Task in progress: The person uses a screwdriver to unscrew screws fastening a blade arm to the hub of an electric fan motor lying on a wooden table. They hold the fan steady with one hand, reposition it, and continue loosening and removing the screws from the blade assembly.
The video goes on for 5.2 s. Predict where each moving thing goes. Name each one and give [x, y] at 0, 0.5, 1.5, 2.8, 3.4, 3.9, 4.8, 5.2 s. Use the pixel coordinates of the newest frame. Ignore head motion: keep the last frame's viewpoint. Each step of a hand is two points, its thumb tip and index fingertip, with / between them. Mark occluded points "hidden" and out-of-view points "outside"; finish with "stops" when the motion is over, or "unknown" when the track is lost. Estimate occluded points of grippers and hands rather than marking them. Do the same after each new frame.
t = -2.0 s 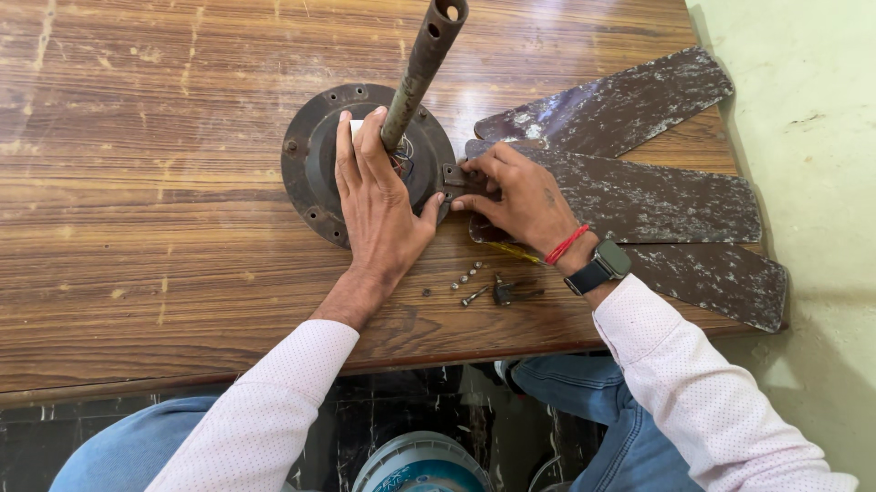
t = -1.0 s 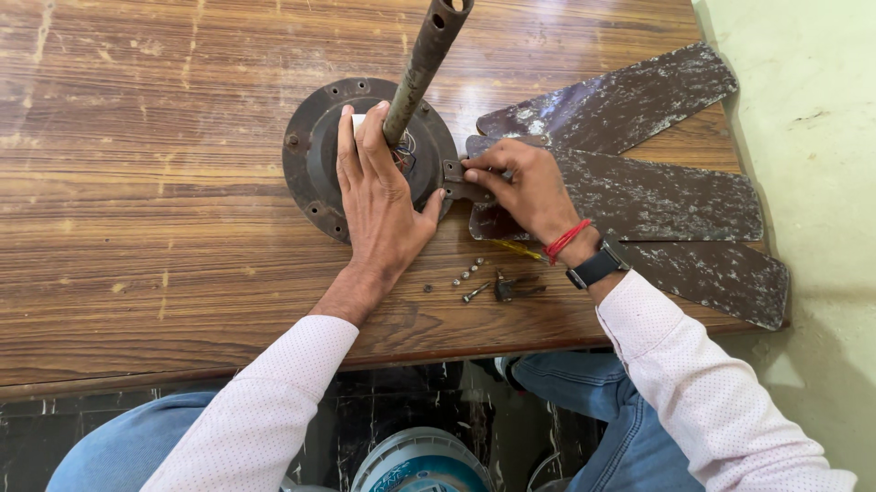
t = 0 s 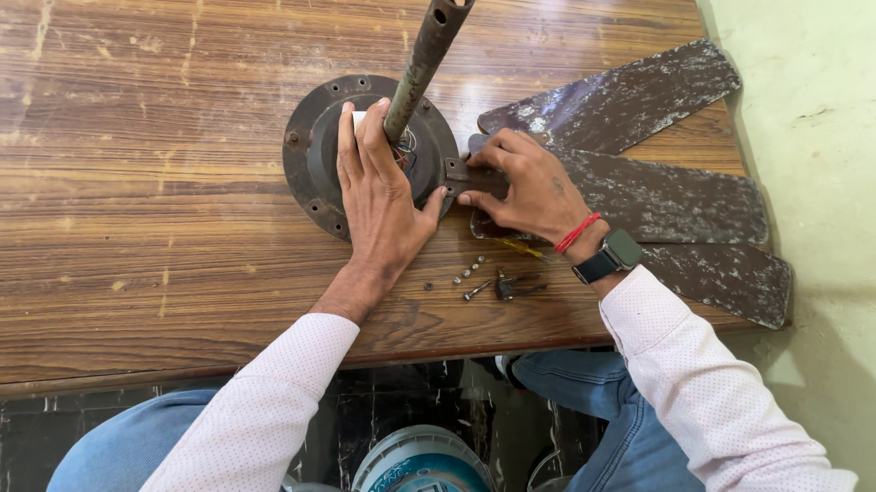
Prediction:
right hand: [460, 202]/[473, 166] [459, 201]/[472, 164] [460, 202]/[471, 164] [457, 201]/[470, 163] [458, 201]/[469, 163] [475, 164]/[468, 143] [461, 165]/[457, 151] [459, 165]/[455, 152]

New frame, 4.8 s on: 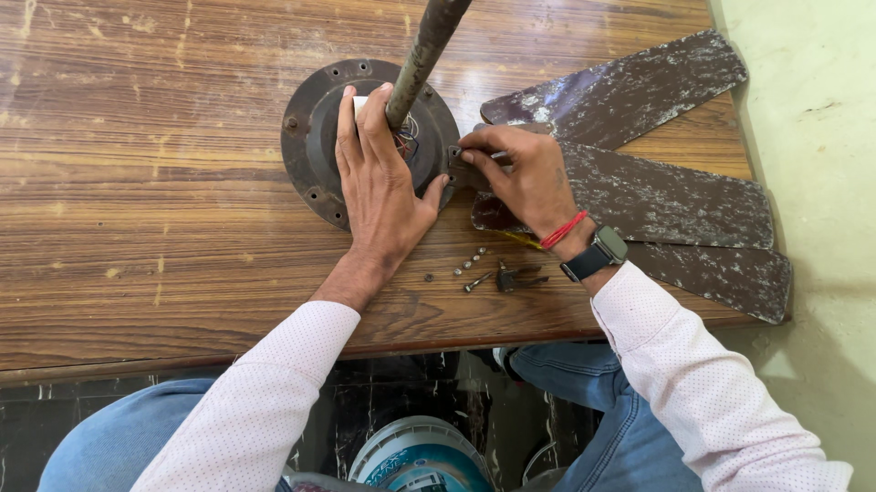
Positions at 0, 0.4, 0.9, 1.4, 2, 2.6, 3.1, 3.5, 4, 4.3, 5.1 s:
yellow screwdriver: [523, 239] [523, 239] [523, 239] [523, 239] [523, 239] [523, 239] [523, 239] hidden hidden hidden [489, 238]
left hand: [443, 175]/[385, 91] [443, 175]/[385, 91] [442, 176]/[385, 91] [442, 175]/[385, 91] [441, 175]/[384, 91] [443, 175]/[384, 90] [443, 172]/[384, 87] [443, 171]/[389, 81] [443, 166]/[389, 74] stops
right hand: [465, 154]/[461, 140] [463, 154]/[459, 141] [462, 157]/[458, 144] [463, 155]/[458, 144] [463, 157]/[461, 142] [471, 197]/[477, 193] [507, 236]/[489, 225] [502, 254]/[482, 239] [507, 253]/[482, 220] [497, 246]/[503, 241] [495, 246]/[509, 237]

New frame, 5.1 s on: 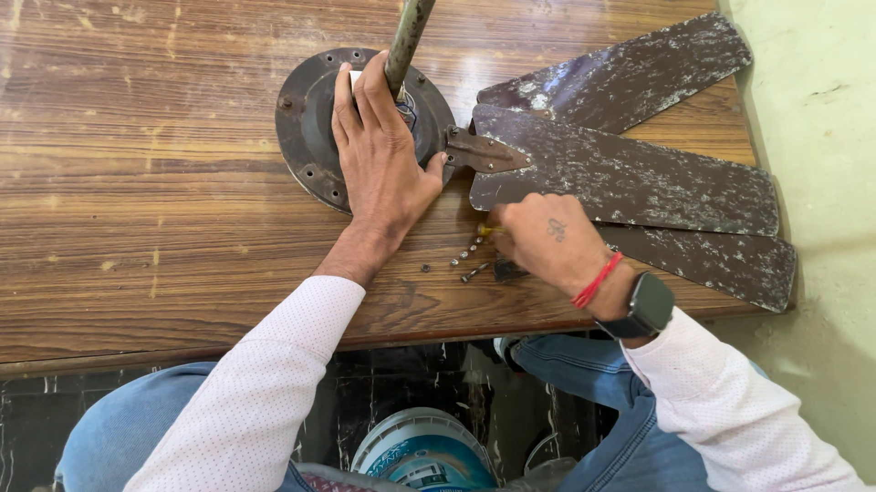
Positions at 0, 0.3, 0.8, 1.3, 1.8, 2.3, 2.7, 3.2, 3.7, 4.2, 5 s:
yellow screwdriver: [487, 230] [504, 193] [518, 106] [513, 93] [490, 100] [484, 103] [482, 105] stops
right hand: [494, 238]/[509, 228] [508, 208]/[516, 192] [540, 85]/[554, 54] [515, 91]/[544, 37] [492, 107]/[503, 57] [492, 109]/[496, 68] [489, 110]/[490, 71] [488, 109]/[502, 71] [492, 106]/[500, 78] [498, 99]/[503, 79] [501, 96]/[504, 82]

